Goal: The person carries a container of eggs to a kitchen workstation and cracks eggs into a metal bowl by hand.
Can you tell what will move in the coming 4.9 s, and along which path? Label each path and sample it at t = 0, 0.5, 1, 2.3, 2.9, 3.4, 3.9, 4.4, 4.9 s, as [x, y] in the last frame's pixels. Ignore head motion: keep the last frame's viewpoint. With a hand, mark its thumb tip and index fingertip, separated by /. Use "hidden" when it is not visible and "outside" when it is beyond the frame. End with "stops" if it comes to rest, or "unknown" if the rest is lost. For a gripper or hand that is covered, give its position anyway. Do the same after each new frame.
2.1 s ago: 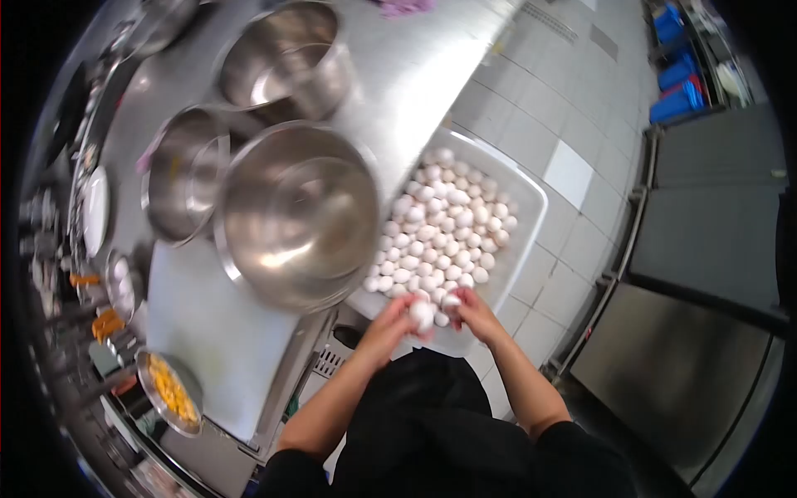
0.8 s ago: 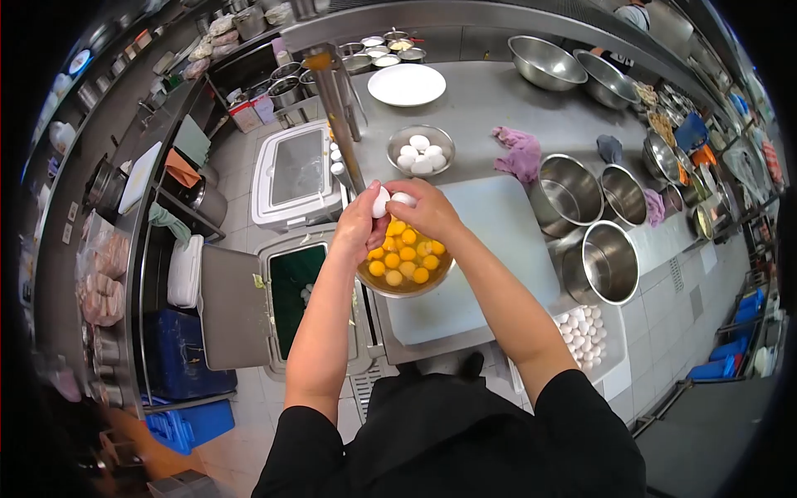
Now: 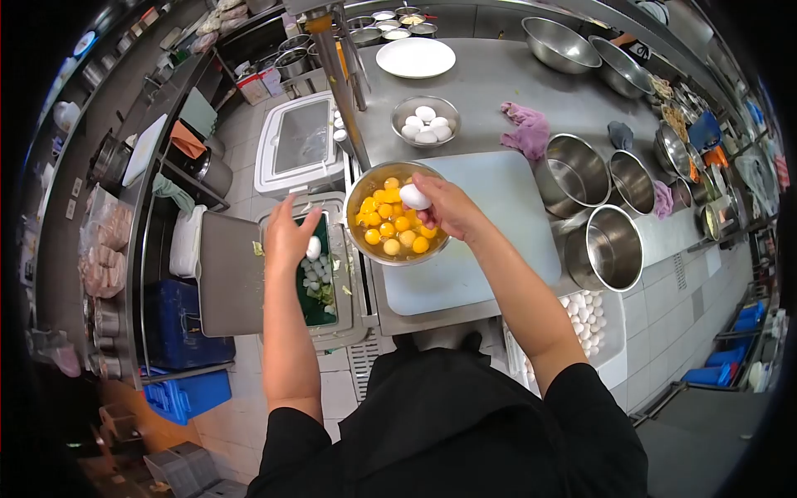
white egg: [415, 197] [403, 190] [400, 187] hidden hidden hidden hidden hidden hidden
white egg: hidden hidden hidden hidden [590, 290] [490, 272] [330, 125] [369, 165] [366, 167]
white egg: hidden hidden hidden hidden [591, 314] [545, 308] [388, 110] [396, 158] [420, 166]
left hand: [309, 209]/[287, 193] [406, 201]/[406, 181] [402, 195]/[406, 170] [568, 311]/[572, 302] [591, 297]/[592, 284] [505, 283]/[499, 257] [320, 108]/[332, 121] [366, 138]/[366, 175] [383, 162]/[380, 170]
right hand: [415, 172]/[406, 189] [399, 172]/[408, 177] [396, 172]/[410, 174] [591, 327]/[599, 322] [591, 319]/[596, 311] [551, 316]/[537, 290] [389, 100]/[393, 95] [381, 162]/[381, 142] [401, 169]/[404, 146]

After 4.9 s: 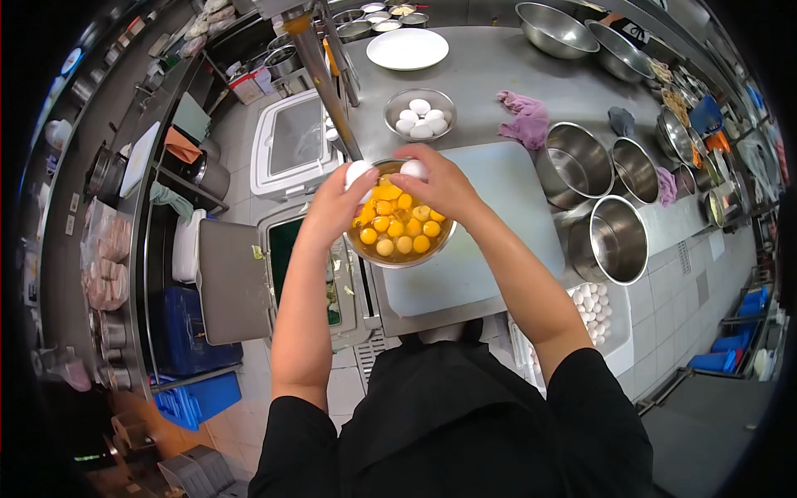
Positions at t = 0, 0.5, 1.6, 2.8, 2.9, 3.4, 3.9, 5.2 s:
white egg: [413, 171] [402, 202] [367, 191] hidden hidden hidden hidden hidden
white egg: hidden hidden hidden hidden hidden [547, 333] [336, 183] [365, 176]
white egg: hidden hidden hidden [585, 317] [586, 316] [554, 341] [439, 174] [415, 171]
left hand: [375, 170]/[373, 177] [400, 215]/[394, 183] [364, 206]/[359, 173] [566, 311]/[574, 301] [562, 307]/[573, 299] [546, 341]/[550, 325] [325, 169]/[341, 181] [376, 164]/[375, 171]
right hand: [394, 175]/[396, 151] [401, 177]/[396, 201] [364, 186]/[381, 167] [573, 320]/[578, 317] [575, 320]/[579, 316] [555, 345]/[554, 331] [437, 174]/[434, 157] [401, 175]/[406, 150]

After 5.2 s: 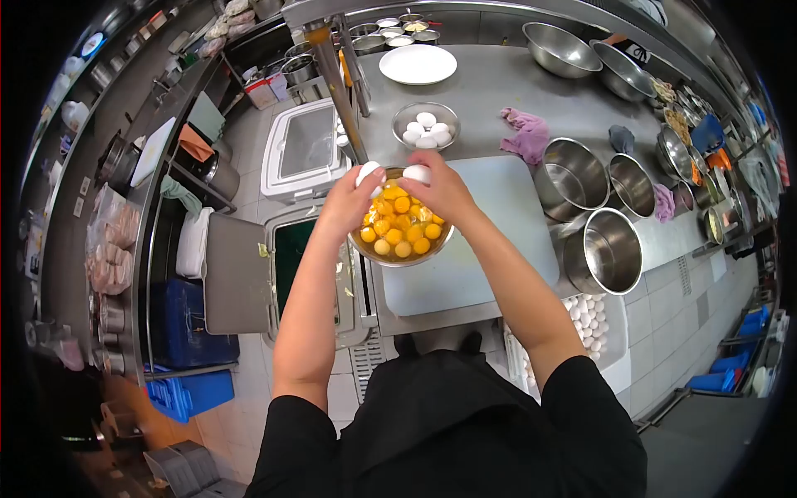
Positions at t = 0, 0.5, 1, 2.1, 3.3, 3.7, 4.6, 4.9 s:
white egg: [417, 176] [404, 204] [399, 191] hidden hidden hidden hidden hidden
white egg: hidden hidden hidden hidden [402, 244] [339, 137] [380, 173] hidden
white egg: hidden hidden hidden hidden [490, 251] [389, 122] [421, 174] [415, 200]
left hand: [381, 167]/[379, 173] [398, 213]/[390, 183] [395, 204]/[400, 176] [550, 319]/[554, 306] [401, 229]/[411, 240] [330, 123]/[341, 137] [391, 163]/[391, 171] [323, 219]/[302, 200]
right hand: [404, 179]/[410, 155] [406, 179]/[397, 200] [389, 183]/[408, 179] [564, 347]/[575, 335] [491, 255]/[483, 233] [401, 110]/[405, 105] [406, 178]/[414, 152] [417, 176]/[408, 192]

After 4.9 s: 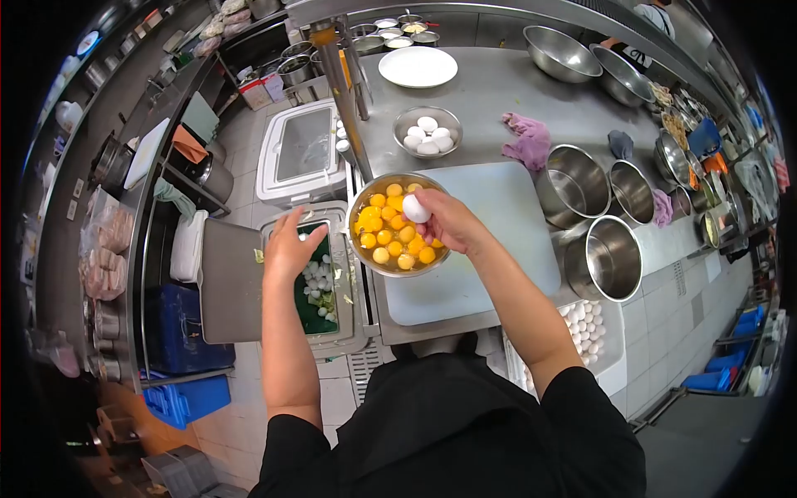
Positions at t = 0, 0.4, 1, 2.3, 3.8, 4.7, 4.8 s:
white egg: [416, 208] [403, 205] [405, 186] hidden hidden hidden hidden
white egg: hidden hidden hidden hidden [345, 163] [386, 209] [386, 207]
white egg: hidden hidden hidden hidden [384, 146] [409, 199] [411, 195]
left hand: [321, 226]/[299, 206] [408, 216]/[407, 197] [393, 203]/[401, 170] [554, 289]/[558, 285] [334, 144]/[355, 162] [388, 187]/[389, 214] [390, 191]/[389, 215]
right hand: [418, 184]/[409, 200] [404, 187]/[406, 203] [394, 185]/[402, 171] [574, 343]/[575, 345] [387, 136]/[380, 129] [403, 207]/[396, 183] [405, 204]/[400, 180]

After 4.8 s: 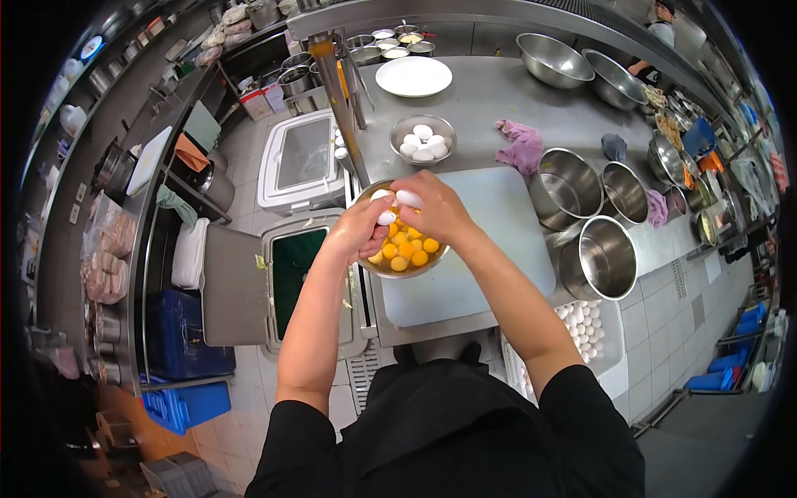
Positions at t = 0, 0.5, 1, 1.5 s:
white egg: [385, 209] [336, 210] hidden hidden
white egg: [408, 198] [415, 194] [397, 204] [289, 231]
left hand: [389, 194]/[388, 217] [350, 212]/[347, 211] [394, 218]/[394, 186] [293, 246]/[283, 215]
right hand: [403, 206]/[398, 184] [404, 195]/[403, 188] [387, 198]/[391, 190] [284, 245]/[286, 207]

